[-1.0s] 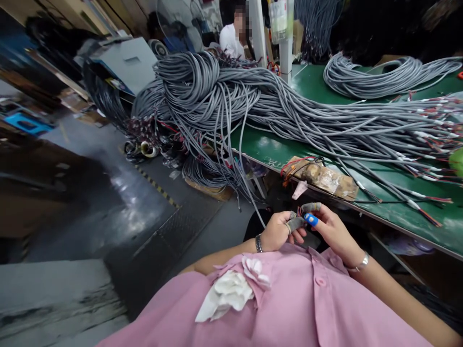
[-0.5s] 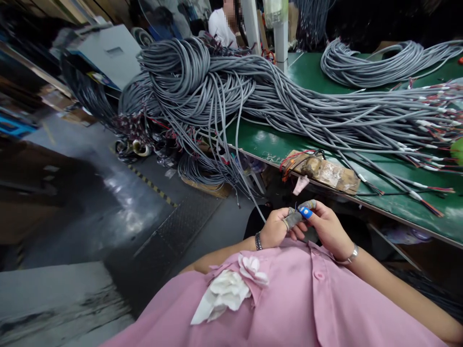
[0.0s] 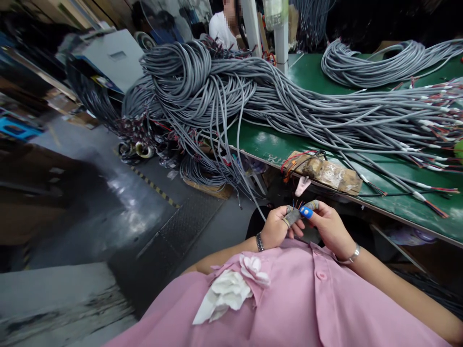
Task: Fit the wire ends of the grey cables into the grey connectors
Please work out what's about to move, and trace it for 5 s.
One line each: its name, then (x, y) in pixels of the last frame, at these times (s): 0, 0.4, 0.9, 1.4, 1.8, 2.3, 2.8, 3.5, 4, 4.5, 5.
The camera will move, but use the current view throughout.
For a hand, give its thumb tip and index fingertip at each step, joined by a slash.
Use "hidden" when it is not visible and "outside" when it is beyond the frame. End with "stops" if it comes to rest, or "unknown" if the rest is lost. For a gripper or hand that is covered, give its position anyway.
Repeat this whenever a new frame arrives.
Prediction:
grey cable with fanned wire ends: (293, 214) (292, 212) (289, 213) (289, 206) (289, 203) (292, 203) (289, 207) (293, 204) (290, 208) (291, 204) (290, 208)
left hand: (299, 211)/(300, 220) (297, 211)/(296, 218) (294, 210)/(292, 217) (296, 205)/(295, 211) (295, 202)/(294, 207) (299, 203)/(297, 209) (296, 206)/(294, 213) (300, 202)/(299, 208) (296, 206)/(294, 213) (298, 201)/(297, 207) (296, 205)/(295, 212)
right hand: (303, 210)/(305, 213) (303, 214)/(307, 218) (325, 193)/(310, 203) (308, 185)/(305, 194) (307, 182)/(302, 191) (312, 175)/(299, 185) (306, 183)/(300, 189) (310, 178)/(300, 188) (307, 183)/(300, 189) (310, 176)/(298, 185) (310, 181)/(301, 188)

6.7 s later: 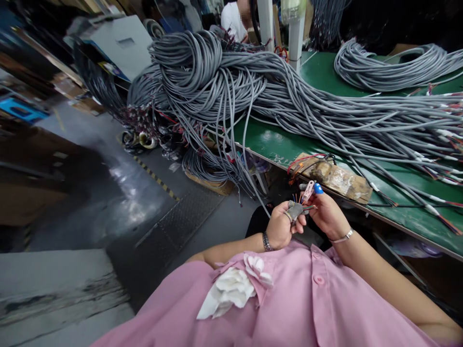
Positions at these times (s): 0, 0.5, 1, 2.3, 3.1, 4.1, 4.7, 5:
grey cable with fanned wire ends: (295, 209) (296, 210) (296, 209) (295, 210) (299, 233) (294, 225) (287, 216) (284, 211)
left hand: (301, 205)/(299, 213) (301, 206)/(301, 213) (301, 206)/(301, 213) (300, 206)/(298, 214) (311, 236)/(306, 239) (303, 225)/(303, 233) (292, 213)/(293, 219) (289, 209)/(290, 219)

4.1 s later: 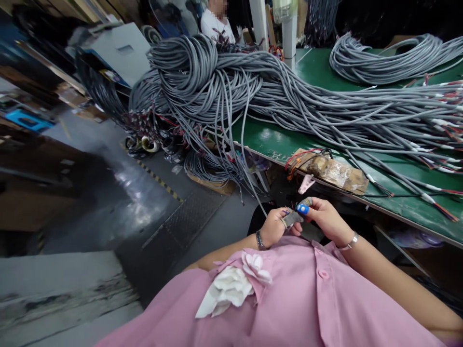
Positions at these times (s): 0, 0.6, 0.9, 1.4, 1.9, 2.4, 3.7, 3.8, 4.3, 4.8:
grey cable with fanned wire ends: (292, 217) (285, 208) (282, 204) (292, 201) (295, 203) (294, 208) (293, 205) (292, 207) (293, 203) (293, 203)
left hand: (300, 216)/(301, 225) (290, 205)/(292, 211) (287, 202)/(289, 211) (299, 197)/(300, 208) (304, 201)/(302, 212) (301, 206)/(299, 215) (300, 201)/(301, 211) (299, 203)/(299, 212) (300, 199)/(300, 207) (300, 199)/(300, 206)
right hand: (299, 208)/(301, 212) (297, 205)/(300, 208) (311, 195)/(308, 203) (310, 180)/(305, 189) (318, 172)/(302, 183) (319, 175)/(304, 185) (319, 174)/(304, 182) (319, 175)/(304, 182) (315, 178)/(305, 185) (316, 177)/(306, 182)

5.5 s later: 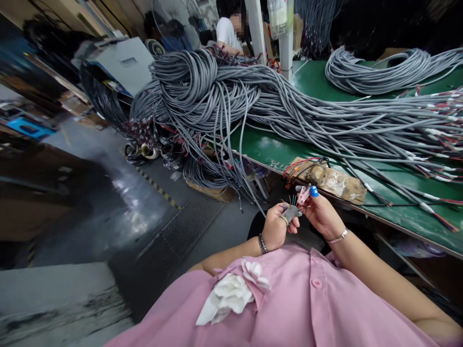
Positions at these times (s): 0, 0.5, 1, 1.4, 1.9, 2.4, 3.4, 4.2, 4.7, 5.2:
grey cable with fanned wire ends: (290, 212) (289, 214) (289, 212) (288, 211) (289, 214) (295, 230) (284, 220) (291, 214) (291, 215) (287, 217)
left hand: (295, 208)/(295, 215) (294, 212)/(294, 218) (294, 209)/(295, 214) (294, 208)/(294, 214) (293, 213)/(294, 217) (303, 232)/(299, 237) (289, 217)/(292, 225) (298, 211)/(300, 219) (298, 212)/(299, 220) (294, 215)/(295, 222)
right hand: (314, 189)/(304, 195) (317, 187)/(303, 194) (313, 190)/(304, 195) (311, 190)/(302, 193) (315, 189)/(301, 196) (296, 220)/(299, 222) (294, 214)/(297, 217) (313, 191)/(304, 199) (318, 188)/(301, 194) (308, 196)/(299, 205)

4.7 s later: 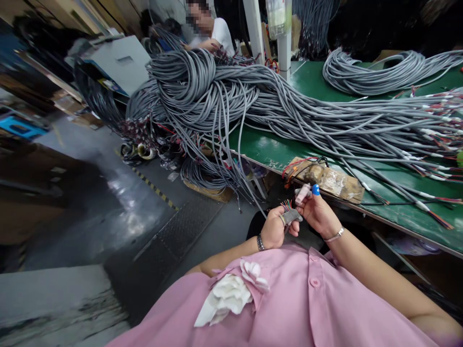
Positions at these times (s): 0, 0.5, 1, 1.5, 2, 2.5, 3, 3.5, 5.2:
left hand: (297, 212)/(298, 219) (293, 214)/(295, 221) (289, 213)/(291, 219) (291, 209)/(292, 213) (293, 209)/(294, 214) (293, 213)/(296, 220) (296, 209)/(297, 216) (297, 209)/(297, 217) (287, 135)/(294, 123)
right hand: (316, 187)/(300, 193) (307, 195)/(298, 204) (302, 206)/(305, 211) (308, 189)/(299, 198) (315, 186)/(300, 194) (309, 190)/(302, 193) (314, 189)/(303, 197) (313, 183)/(301, 189) unknown

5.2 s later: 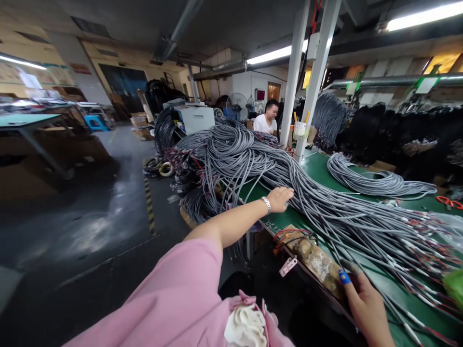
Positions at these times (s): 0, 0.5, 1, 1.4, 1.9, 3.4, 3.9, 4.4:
bunch of grey cables: (291, 200) (291, 200) (291, 200) (291, 198) (314, 230) outside outside outside
left hand: (286, 204)/(294, 197) (292, 190)/(300, 178) (288, 194)/(296, 184) (283, 198)/(286, 195) (290, 221)/(297, 216) (312, 282)/(318, 277) outside outside/(259, 335)

